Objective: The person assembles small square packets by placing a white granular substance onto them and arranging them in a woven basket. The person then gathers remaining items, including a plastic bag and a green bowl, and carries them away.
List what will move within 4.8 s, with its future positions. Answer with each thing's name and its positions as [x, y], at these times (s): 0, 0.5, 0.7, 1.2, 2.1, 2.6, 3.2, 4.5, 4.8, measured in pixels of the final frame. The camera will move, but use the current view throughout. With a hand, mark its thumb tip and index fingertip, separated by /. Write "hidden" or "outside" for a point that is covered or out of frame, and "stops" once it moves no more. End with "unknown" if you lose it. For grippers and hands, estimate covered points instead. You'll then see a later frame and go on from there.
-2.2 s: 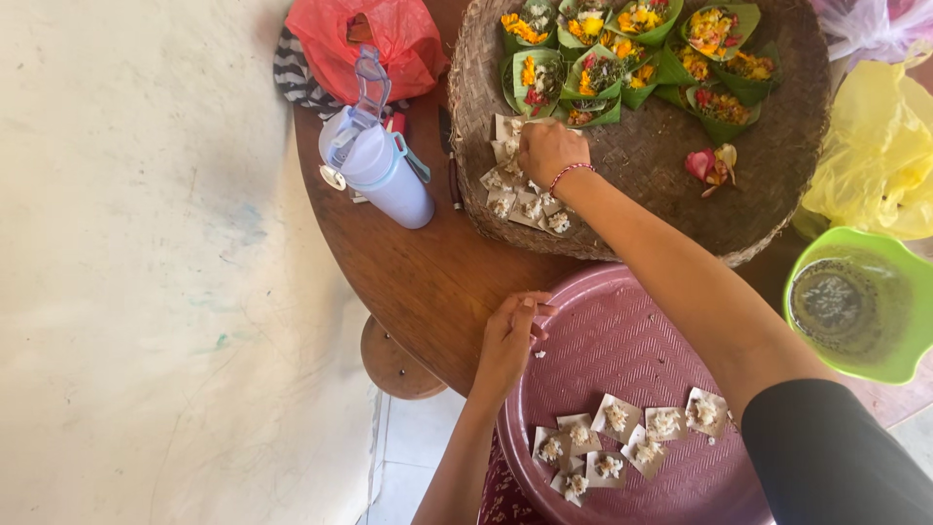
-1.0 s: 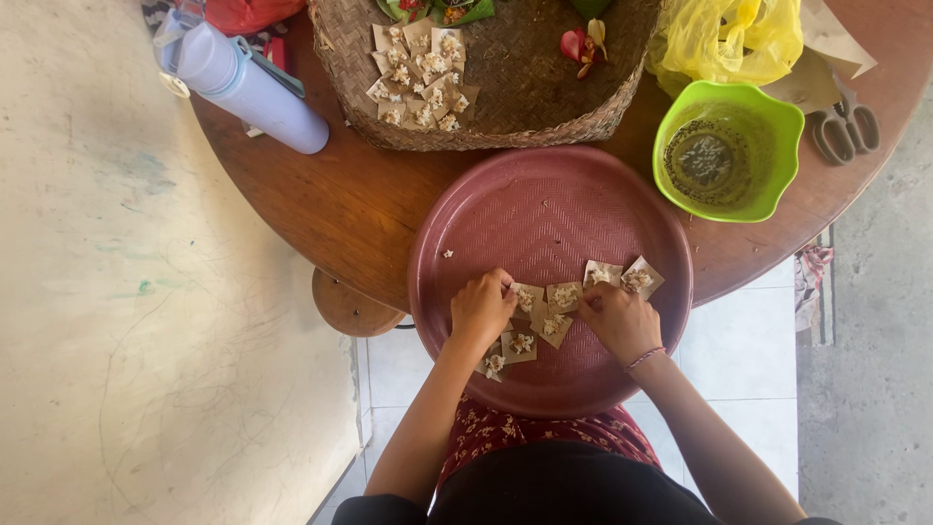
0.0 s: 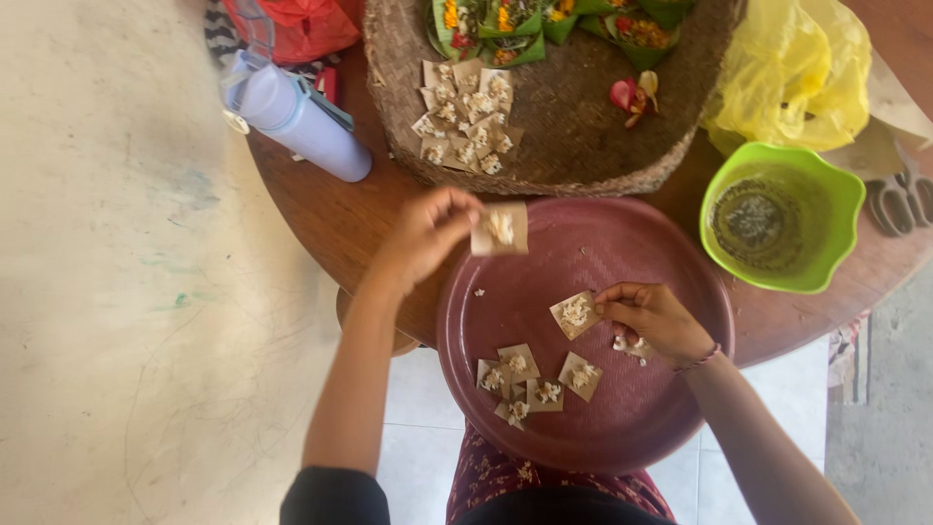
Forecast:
square paper packet with rice: [500, 229] [443, 40] [444, 58] hidden hidden hidden hidden hidden hidden
square paper packet with rice: [576, 314] [552, 217] [552, 185] [487, 79] hidden hidden hidden hidden hidden
square paper packet with rice: [630, 344] [630, 344] [630, 344] [630, 344] [630, 344] [630, 344] [619, 319] [602, 316] [599, 314]
left hand: [478, 221]/[482, 222] [420, 35]/[417, 32] [421, 48]/[411, 42] [412, 51]/[410, 48] [418, 38]/[410, 10] [467, 53]/[460, 35] [597, 300]/[600, 294] [585, 306]/[593, 300] [589, 294]/[587, 297]
right hand: [603, 310]/[596, 310] [581, 207]/[574, 205] [581, 173]/[573, 174] [513, 72]/[513, 78] [440, 91]/[447, 90] [502, 70]/[498, 70] [649, 335]/[651, 334] [669, 297]/[652, 286] [670, 297]/[659, 290]

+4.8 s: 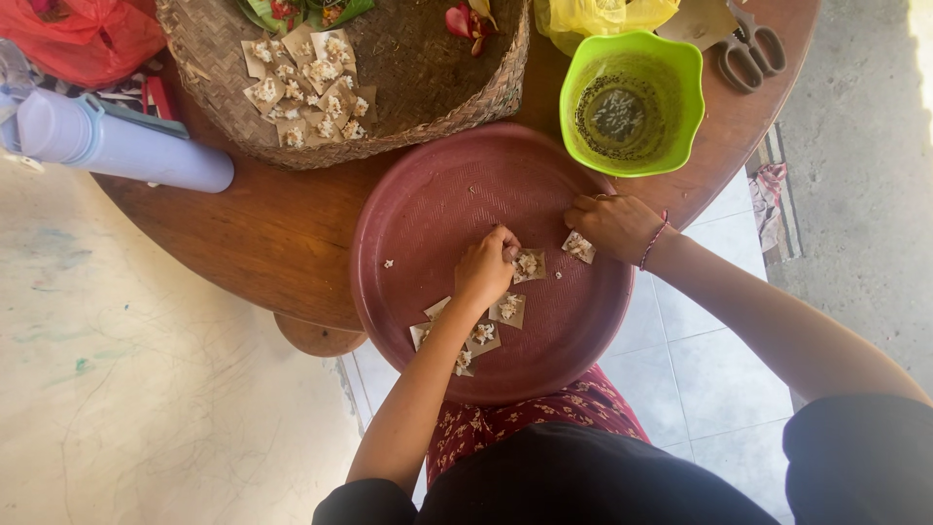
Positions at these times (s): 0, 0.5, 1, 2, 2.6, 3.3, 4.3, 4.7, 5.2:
square paper packet with rice: [528, 264] [462, 247] [254, 109] hidden hidden hidden hidden hidden hidden
square paper packet with rice: [579, 246] [557, 255] [360, 82] hidden hidden hidden hidden hidden hidden
square paper packet with rice: [507, 309] [507, 309] [507, 309] [507, 309] [507, 309] [507, 309] [505, 317] [504, 312] [407, 149]
square paper packet with rice: [439, 308] [439, 308] [439, 308] [439, 308] [439, 308] [439, 308] [454, 318] [447, 316] [324, 169]
left hand: [512, 247]/[512, 251] [449, 233]/[455, 236] [247, 88]/[257, 96] [287, 86]/[291, 84] [266, 57]/[284, 36] [453, 304]/[451, 299] [449, 307]/[450, 299] [446, 302]/[446, 295] [308, 149]/[313, 145]
right hand: [590, 226]/[579, 222] [562, 228]/[557, 236] [379, 59]/[373, 66] [335, 103]/[331, 96] [315, 80]/[318, 76] [498, 301]/[493, 299] [508, 294]/[503, 296] [496, 291]/[501, 295] [409, 124]/[409, 131]

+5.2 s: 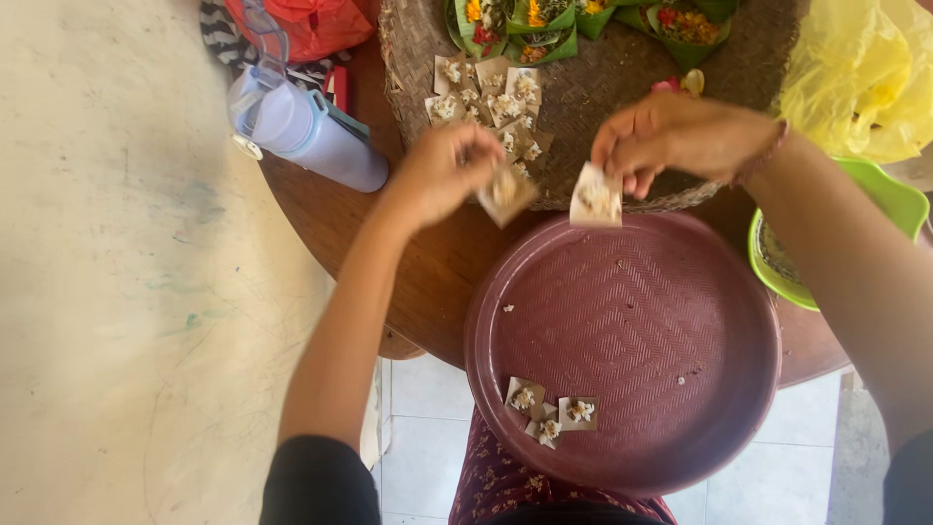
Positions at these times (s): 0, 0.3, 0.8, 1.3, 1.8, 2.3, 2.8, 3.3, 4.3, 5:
square paper packet with rice: [596, 197] [543, 90] [502, 70] [489, 92] hidden hidden hidden hidden hidden hidden
square paper packet with rice: [506, 193] [475, 58] [475, 62] [481, 58] hidden hidden hidden hidden hidden hidden
square paper packet with rice: [579, 413] [579, 413] [579, 413] [579, 413] [579, 413] [579, 413] [583, 401] [586, 397] [490, 91] hidden
left hand: [493, 168]/[496, 164] [461, 31]/[462, 27] [462, 44]/[469, 46] [471, 40]/[475, 34] [524, 67]/[521, 61] [564, 381]/[557, 373] [559, 390]/[555, 378] [564, 395]/[558, 377] [456, 82]/[452, 70] [476, 78]/[456, 62]
right hand: [611, 175]/[603, 180] [558, 73]/[558, 80] [526, 63]/[523, 63] [507, 78]/[506, 75] [566, 98]/[563, 86] [612, 387]/[608, 376] [596, 418]/[604, 414] [608, 403]/[602, 393] [504, 89]/[506, 90] [502, 83]/[511, 71]

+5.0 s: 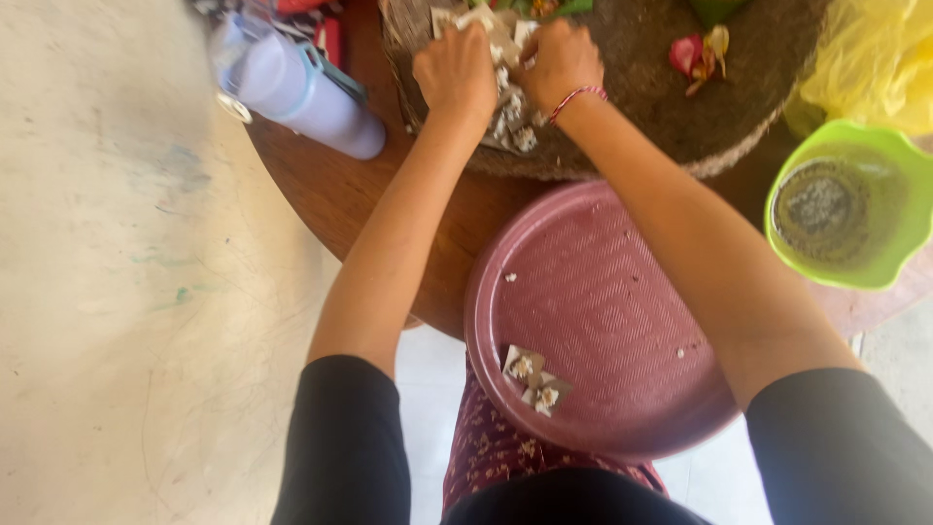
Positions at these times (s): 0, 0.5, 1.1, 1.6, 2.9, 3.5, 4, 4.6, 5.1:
square paper packet with rice: [522, 366] [522, 366] [533, 378] [535, 329] hidden hidden hidden hidden hidden
square paper packet with rice: [545, 395] [545, 395] [545, 395] [545, 395] [545, 395] [545, 395] [564, 401] [568, 385] [577, 368]
left hand: [488, 64]/[466, 46] [528, 336]/[513, 329] [511, 358]/[512, 351] [525, 295]/[524, 291] [540, 135]/[518, 112] [549, 373]/[543, 360] [552, 369]/[550, 363] [551, 353]/[554, 350] [554, 339]/[552, 336]
right hand: [518, 71]/[528, 56] [559, 336]/[553, 326] [549, 366]/[547, 348] [561, 304]/[553, 295] [579, 99]/[579, 96] [585, 396]/[586, 386] [576, 409]/[585, 400] [582, 387]/[575, 371] [589, 355]/[580, 345]

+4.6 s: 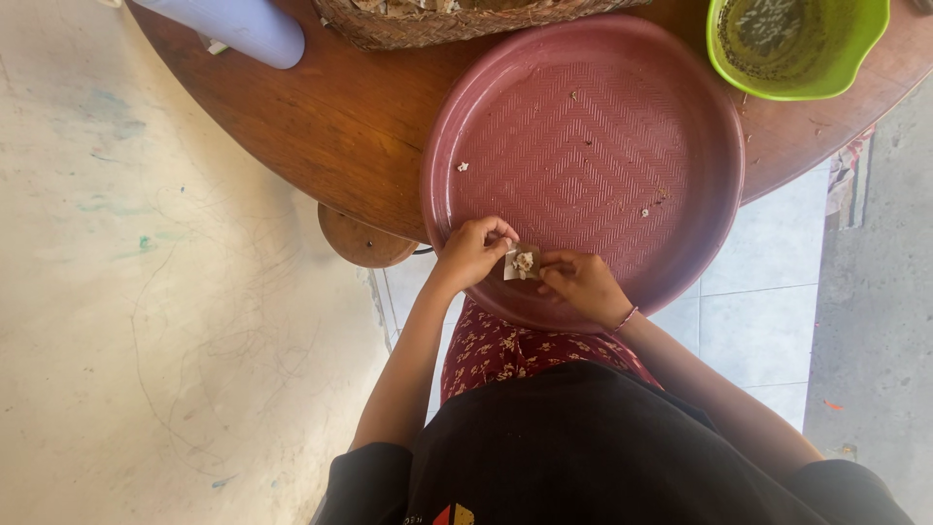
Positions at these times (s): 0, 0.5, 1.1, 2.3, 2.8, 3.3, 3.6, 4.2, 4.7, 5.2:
square paper packet with rice: [522, 262] [525, 239] outside hidden hidden hidden hidden hidden hidden hidden
green plastic bowl: [796, 38] [796, 38] [796, 38] [796, 38] [796, 38] [799, 7] [916, 10] [616, 212] [698, 209] [698, 209]
left hand: [509, 242]/[513, 240] [507, 223]/[507, 223] outside [555, 146]/[530, 164] [574, 221]/[546, 224] [569, 218]/[558, 178] [543, 209]/[523, 224] [537, 189]/[521, 197] [567, 195]/[557, 173] [573, 183]/[560, 158]
right hand: [545, 273]/[538, 261] [544, 234]/[536, 229] outside [632, 57]/[636, 89] [754, 97]/[798, 72] [815, 74]/[834, 50] [900, 86]/[917, 52] [614, 207]/[627, 175] [678, 46]/[714, 38] outside

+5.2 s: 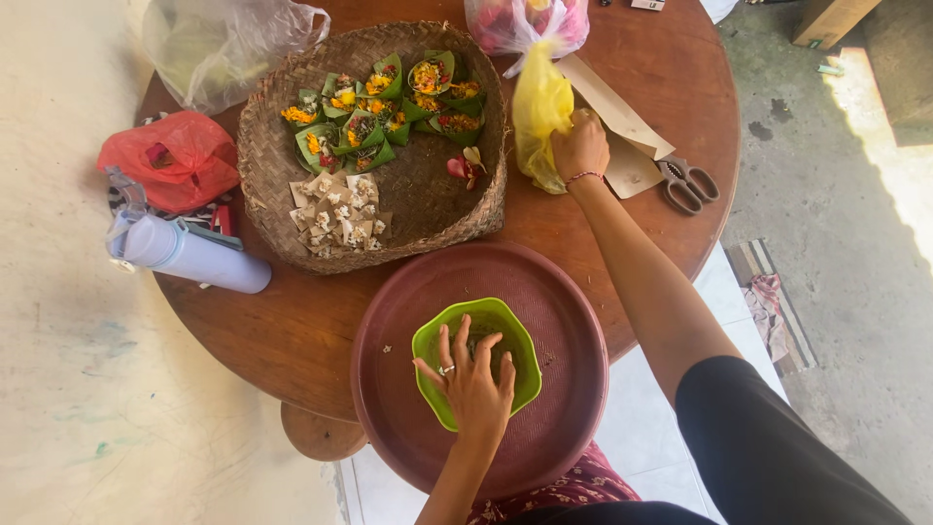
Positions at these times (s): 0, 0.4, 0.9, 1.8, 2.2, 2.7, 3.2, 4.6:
yellow plastic bag: [542, 120] [537, 156] [503, 385] [502, 361] [502, 361] [502, 361] [502, 361] hidden
brown paper sheets: [621, 128] [621, 128] [621, 128] [610, 114] [583, 159] [586, 266] [452, 328] [197, 172]
left hand: [509, 356]/[497, 338] [522, 342]/[464, 290] [501, 397]/[485, 368] [514, 376]/[438, 321] [533, 270]/[511, 236] [558, 263]/[555, 227] [406, 339]/[435, 313] [110, 177]/[105, 154]
right hand: [552, 132]/[574, 109] [579, 201]/[570, 183] [532, 421]/[507, 396] [618, 180]/[626, 160] [610, 210]/[611, 206] [589, 376]/[584, 361] [465, 311]/[443, 293] [217, 150]/[216, 142]

